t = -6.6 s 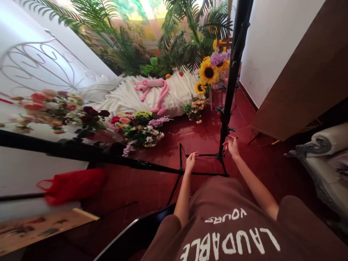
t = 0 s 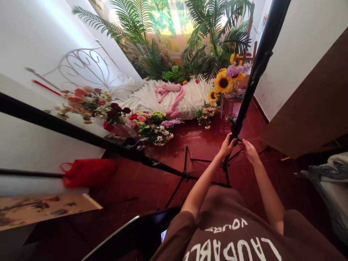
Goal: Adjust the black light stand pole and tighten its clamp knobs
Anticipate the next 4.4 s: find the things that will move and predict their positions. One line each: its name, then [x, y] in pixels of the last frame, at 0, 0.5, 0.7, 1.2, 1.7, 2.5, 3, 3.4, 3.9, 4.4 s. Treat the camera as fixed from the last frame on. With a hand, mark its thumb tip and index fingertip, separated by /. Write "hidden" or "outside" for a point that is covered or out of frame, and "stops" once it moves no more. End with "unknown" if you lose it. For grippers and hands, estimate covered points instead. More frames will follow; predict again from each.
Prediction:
black light stand: [245, 107] [245, 106] [245, 107] [244, 107] [244, 105] [243, 106] [244, 106] [243, 105] [244, 106] [232, 140]
left hand: [236, 139]/[235, 135] [236, 139]/[235, 135] [237, 139]/[235, 134] [235, 140]/[234, 134] [238, 138]/[234, 134] [243, 116]/[242, 114] [244, 117]/[244, 115] [244, 118]/[242, 116] [243, 130]/[239, 127] [198, 173]/[200, 174]
right hand: [242, 140]/[241, 142] [241, 142]/[242, 140] [240, 144]/[241, 133] [242, 145]/[240, 137] [245, 142]/[241, 144] [243, 143]/[242, 138] [241, 136]/[242, 144] [241, 138]/[244, 142] [245, 146]/[238, 144] [240, 155]/[239, 151]

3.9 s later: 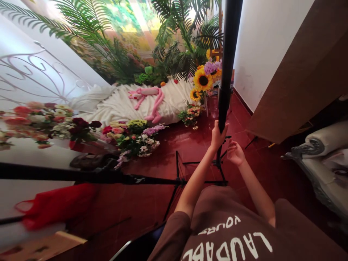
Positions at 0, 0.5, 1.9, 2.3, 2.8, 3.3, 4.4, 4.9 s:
black light stand: [224, 104] [219, 139] stops
black light stand: [106, 177] [106, 177] [73, 167] [66, 170] [53, 173] [51, 176] hidden [94, 177]
left hand: [227, 127]/[223, 125] [190, 179]/[192, 179] [122, 181]/[123, 177] [123, 180]/[121, 179] [84, 181]/[101, 173] [48, 182]/[73, 169] unknown
right hand: [232, 143]/[226, 142] [228, 152]/[228, 148] unknown

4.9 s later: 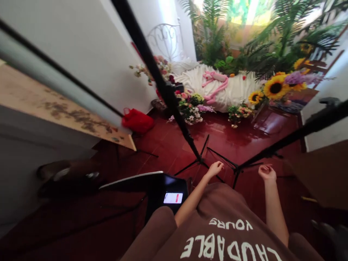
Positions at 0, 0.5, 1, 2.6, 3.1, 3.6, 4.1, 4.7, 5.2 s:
black light stand: [283, 143] [302, 128] [304, 124] [308, 123] [303, 124] [305, 123] stops
left hand: [223, 165]/[224, 167] [281, 148]/[280, 146] [284, 147]/[283, 150] [282, 150]/[277, 145] [277, 152]/[276, 148] [280, 151]/[278, 148] stops
right hand: [267, 164]/[270, 167] [289, 151]/[282, 164] [281, 153]/[282, 161] [304, 121]/[318, 111] [278, 137]/[288, 131] [284, 161]/[290, 152] [286, 158]/[283, 154] [283, 151]/[281, 153] [283, 160]/[282, 154]

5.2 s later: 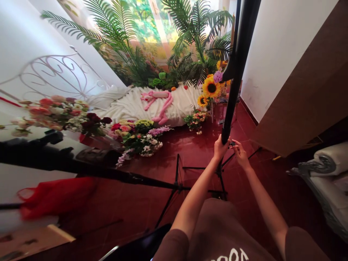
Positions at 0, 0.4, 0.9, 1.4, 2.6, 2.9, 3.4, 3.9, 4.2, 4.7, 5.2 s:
black light stand: [231, 109] [230, 111] [230, 113] [221, 144] stops
black light stand: [106, 173] [106, 173] [106, 173] [106, 173] [44, 170] [50, 166] [45, 168] [69, 163] [79, 159] [75, 163] [84, 159]
left hand: [230, 139]/[228, 139] [230, 139]/[228, 138] [225, 147]/[223, 142] [151, 190]/[150, 198] [110, 177]/[126, 174] [110, 176]/[127, 173] [122, 171]/[125, 169] [128, 169]/[129, 168] [127, 169]/[127, 168] [126, 170]/[128, 170] [127, 169]/[128, 171]
right hand: [234, 147]/[233, 141] [235, 142]/[232, 146] [235, 142]/[233, 147] [218, 161]/[218, 163] [133, 186]/[138, 180] [52, 186]/[63, 151] [44, 183]/[66, 162] [104, 182]/[108, 170] [134, 183]/[129, 180] [129, 186]/[133, 179] unknown

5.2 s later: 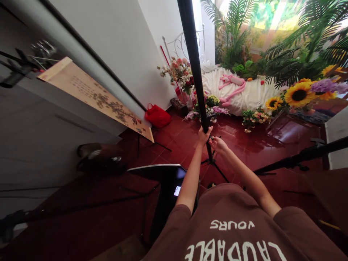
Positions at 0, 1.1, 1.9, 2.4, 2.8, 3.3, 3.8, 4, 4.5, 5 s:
black light stand: [298, 159] [298, 159] [338, 136] [338, 135] [334, 135] [346, 134] outside [339, 133] [328, 135] [322, 145]
black light stand: [202, 107] [204, 120] stops
left hand: [212, 127]/[210, 128] [268, 161]/[268, 160] [303, 163]/[298, 159] [298, 162]/[298, 157] [300, 161]/[300, 156] [338, 147]/[338, 140] [337, 149]/[336, 145] [332, 152]/[328, 150] [296, 166]/[295, 158] [214, 140]/[215, 140]

